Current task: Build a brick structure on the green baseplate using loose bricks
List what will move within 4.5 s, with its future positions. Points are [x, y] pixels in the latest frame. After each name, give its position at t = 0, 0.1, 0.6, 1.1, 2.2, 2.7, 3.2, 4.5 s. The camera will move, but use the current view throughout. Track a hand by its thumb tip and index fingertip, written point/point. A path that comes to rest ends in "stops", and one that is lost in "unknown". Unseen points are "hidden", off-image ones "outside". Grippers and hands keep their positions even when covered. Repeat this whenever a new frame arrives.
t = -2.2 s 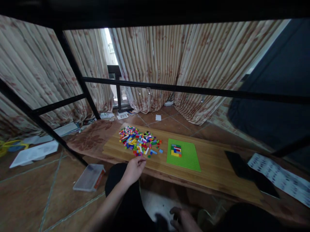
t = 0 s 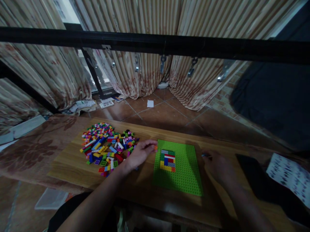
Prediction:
light blue square brick: [203, 155] [201, 153] [181, 152] [178, 153] [185, 155] [183, 154] [173, 153] [173, 153]
left hand: [157, 148]/[159, 146] [156, 145]/[158, 146] [158, 147]/[160, 145] [161, 152]/[162, 148] [155, 150]/[157, 151] [154, 151]/[157, 153] stops
right hand: [205, 156]/[202, 153] [203, 153]/[200, 151] [183, 154]/[179, 151] [180, 156]/[175, 151] [185, 157]/[182, 154] [186, 157]/[182, 153] [176, 156]/[172, 153] [174, 155]/[172, 153]

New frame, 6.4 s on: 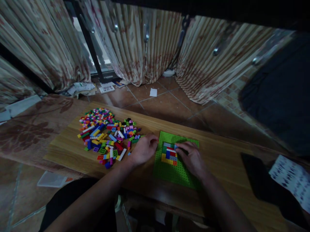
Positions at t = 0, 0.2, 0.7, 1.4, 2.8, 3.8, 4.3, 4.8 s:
orange square brick: [160, 143] [161, 143] [162, 140] [172, 145] stops
dark green brick: [135, 141] [135, 141] [135, 141] [135, 141] [135, 141] [135, 141] [135, 141] [145, 147]
left hand: [156, 142]/[160, 143] [160, 142]/[162, 142] [164, 144]/[165, 140] [170, 148]/[174, 140] [172, 145]/[176, 139] [131, 121]/[134, 118] [103, 115]/[108, 111] [124, 122]/[129, 119]
right hand: [177, 149]/[174, 146] [176, 149]/[173, 145] [196, 140]/[190, 136] [191, 142]/[184, 139] [177, 147]/[174, 146] [164, 198]/[161, 191] [139, 145]/[135, 140] [135, 147]/[133, 145]

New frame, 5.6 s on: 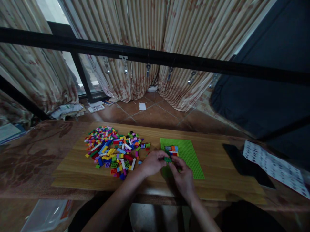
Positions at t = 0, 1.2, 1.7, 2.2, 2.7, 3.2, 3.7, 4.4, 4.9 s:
dark green brick: [168, 160] [180, 154] [179, 154] stops
left hand: [166, 165]/[170, 160] [169, 159]/[171, 160] [168, 159]/[170, 160] [166, 157]/[169, 157] [165, 156]/[167, 155] [163, 156]/[166, 155] [164, 157]/[167, 155] [162, 158]/[165, 157] [159, 152]/[162, 154]
right hand: [170, 164]/[170, 158] [181, 157]/[183, 157] [177, 155]/[181, 156] [178, 155]/[180, 154] [181, 152]/[181, 156] [180, 152]/[181, 160] [180, 153]/[182, 161] [181, 153]/[180, 159] [186, 152]/[184, 157]

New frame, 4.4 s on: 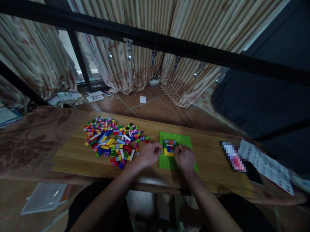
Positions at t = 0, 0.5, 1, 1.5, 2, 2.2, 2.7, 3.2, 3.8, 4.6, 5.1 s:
left hand: [161, 150]/[164, 150] [158, 145]/[160, 146] [158, 145]/[160, 147] [156, 145]/[159, 147] [151, 141]/[154, 141] [146, 137]/[149, 136] [133, 128]/[134, 126] [145, 134]/[146, 133] [146, 136]/[147, 134] [130, 126]/[131, 124] [120, 123]/[122, 121]
right hand: [178, 147]/[178, 153] [185, 146]/[182, 151] [174, 145]/[176, 148] [173, 146]/[177, 152] [175, 144]/[177, 152] [182, 147]/[181, 154] [165, 164]/[164, 164] unknown

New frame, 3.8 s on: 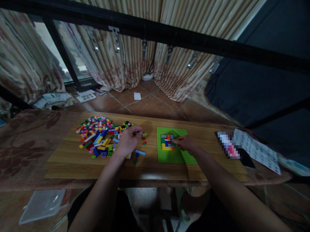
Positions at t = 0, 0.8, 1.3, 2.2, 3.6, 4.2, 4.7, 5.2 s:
lime green small brick: [144, 135] [144, 135] [144, 135] [158, 141] [164, 140] [167, 141] stops
small pink brick: [132, 145] [132, 145] [132, 145] [163, 146] [192, 139] [188, 139] stops
left hand: [143, 134]/[144, 131] [126, 125]/[127, 122] [115, 122]/[116, 120] [154, 147]/[160, 140] [167, 144]/[170, 139] [168, 144]/[171, 138] [167, 145]/[169, 139] [167, 144]/[170, 143]
right hand: [171, 140]/[175, 145] [156, 153]/[154, 154] [140, 153]/[137, 152] [162, 147]/[162, 146] [190, 140]/[185, 141] [186, 140]/[182, 141] stops

